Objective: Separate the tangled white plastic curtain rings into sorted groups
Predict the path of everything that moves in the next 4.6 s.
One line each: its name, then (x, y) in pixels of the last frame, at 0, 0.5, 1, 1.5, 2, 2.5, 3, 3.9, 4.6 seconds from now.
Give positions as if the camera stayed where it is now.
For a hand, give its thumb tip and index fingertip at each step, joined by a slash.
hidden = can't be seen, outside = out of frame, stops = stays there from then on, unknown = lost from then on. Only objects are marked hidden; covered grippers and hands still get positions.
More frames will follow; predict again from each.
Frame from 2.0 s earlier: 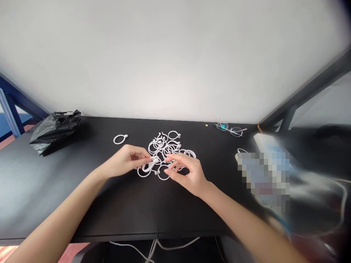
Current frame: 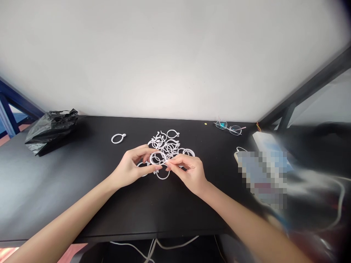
white plastic curtain ring: (157, 159) (157, 162) (128, 137) (121, 142) stops
white plastic curtain ring: (143, 169) (143, 169) (143, 169) (143, 169) (144, 168) (142, 169) (147, 165) (159, 163) (159, 160)
left hand: (159, 166)/(161, 153) (160, 171)/(161, 164) (132, 142)/(132, 137) (128, 144)/(125, 143) (148, 172)/(148, 172) (149, 173)/(146, 161) (152, 161)/(151, 165) (163, 173)/(165, 155) (161, 169)/(160, 154)

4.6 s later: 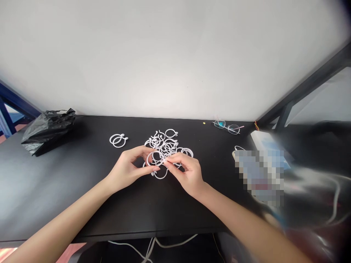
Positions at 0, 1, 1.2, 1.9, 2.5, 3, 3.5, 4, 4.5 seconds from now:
white plastic curtain ring: (155, 159) (144, 148) (126, 135) (124, 146) (127, 149) stops
white plastic curtain ring: (149, 167) (149, 167) (149, 167) (149, 167) (146, 166) (153, 166) (157, 158) (156, 160) (155, 162)
left hand: (158, 168)/(157, 153) (149, 154)/(147, 143) (132, 139)/(129, 131) (129, 147)/(121, 147) (148, 163)/(144, 166) (151, 163)/(145, 169) (154, 158)/(149, 161) (157, 168)/(158, 152) (156, 171)/(158, 153)
right hand: (167, 163)/(166, 166) (167, 162)/(164, 157) (170, 160)/(166, 157) (171, 159)/(166, 160) (170, 160)/(165, 161) (159, 177)/(160, 167) (166, 163)/(164, 164) (167, 162)/(166, 163) (168, 165)/(166, 166)

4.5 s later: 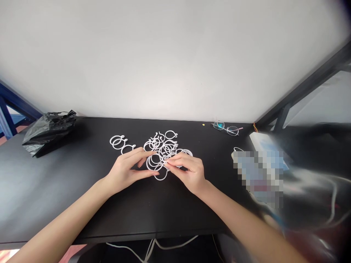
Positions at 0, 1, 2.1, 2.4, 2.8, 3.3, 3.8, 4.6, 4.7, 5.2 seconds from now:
white plastic curtain ring: (155, 162) (147, 153) (121, 146) stops
white plastic curtain ring: (161, 172) (161, 172) (161, 172) (160, 173) (158, 170) (157, 163) (156, 162) (154, 160) (155, 161) (156, 163)
left hand: (156, 172)/(158, 154) (149, 160)/(149, 145) (127, 147)/(120, 141) (129, 144)/(124, 140) (154, 164)/(158, 158) (155, 162)/(157, 164) (149, 159)/(152, 161) (149, 155)/(153, 159) (149, 156)/(152, 159) (150, 159)/(155, 160)
right hand: (168, 166)/(165, 167) (167, 164)/(166, 160) (167, 166)/(168, 160) (158, 181)/(159, 179) (159, 175)/(159, 180) (162, 170)/(160, 169) (163, 168)/(162, 160) (162, 171)/(161, 162) (162, 171)/(160, 161) (162, 169)/(162, 167)

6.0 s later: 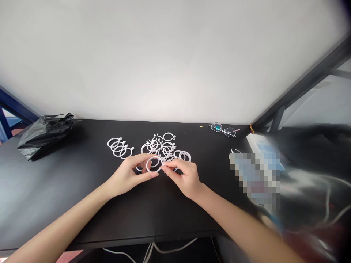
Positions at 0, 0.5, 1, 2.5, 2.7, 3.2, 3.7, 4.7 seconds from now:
white plastic curtain ring: (154, 164) (153, 164) (153, 164) (125, 146) stops
white plastic curtain ring: (142, 165) (142, 165) (142, 165) (142, 165) (142, 165) (143, 162) (156, 169) (154, 164)
left hand: (156, 172)/(158, 159) (156, 169)/(158, 159) (156, 170)/(157, 161) (127, 148)/(118, 142) (141, 164)/(138, 157) (143, 168)/(139, 173) (153, 175)/(151, 179) (154, 174)/(155, 157)

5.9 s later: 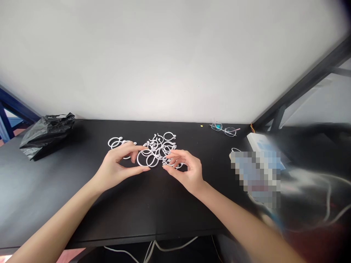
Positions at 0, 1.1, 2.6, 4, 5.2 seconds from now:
white plastic curtain ring: (145, 159) (119, 146) stops
left hand: (147, 166)/(147, 149) (125, 148)/(118, 146) (153, 170)/(156, 171) (155, 172)/(156, 155) (155, 172)/(154, 157)
right hand: (165, 167)/(169, 154) (166, 166)/(167, 164) (168, 162)/(164, 161) (165, 169)/(163, 172) (165, 167)/(162, 170)

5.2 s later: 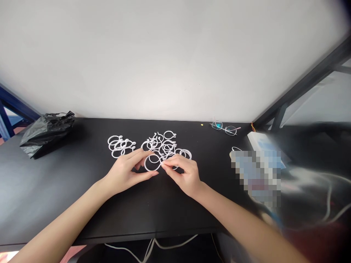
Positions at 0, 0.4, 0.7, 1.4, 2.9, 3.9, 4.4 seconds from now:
white plastic curtain ring: (153, 162) (128, 143) (122, 146) hidden hidden hidden hidden
tangled white plastic curtain rings: (148, 146) (148, 146) (148, 146) (148, 146) (158, 151) (152, 151) (153, 155)
left hand: (155, 171)/(154, 156) (133, 148)/(125, 142) (127, 147)/(118, 148) (141, 149)/(137, 142) (150, 159)/(153, 158) (146, 149)/(147, 153) (147, 151)/(148, 155)
right hand: (165, 165)/(163, 169) (167, 163)/(164, 166) (168, 163)/(165, 167) (168, 164)/(164, 168) (168, 162)/(165, 167) (166, 163)/(165, 157) (163, 167)/(161, 155)

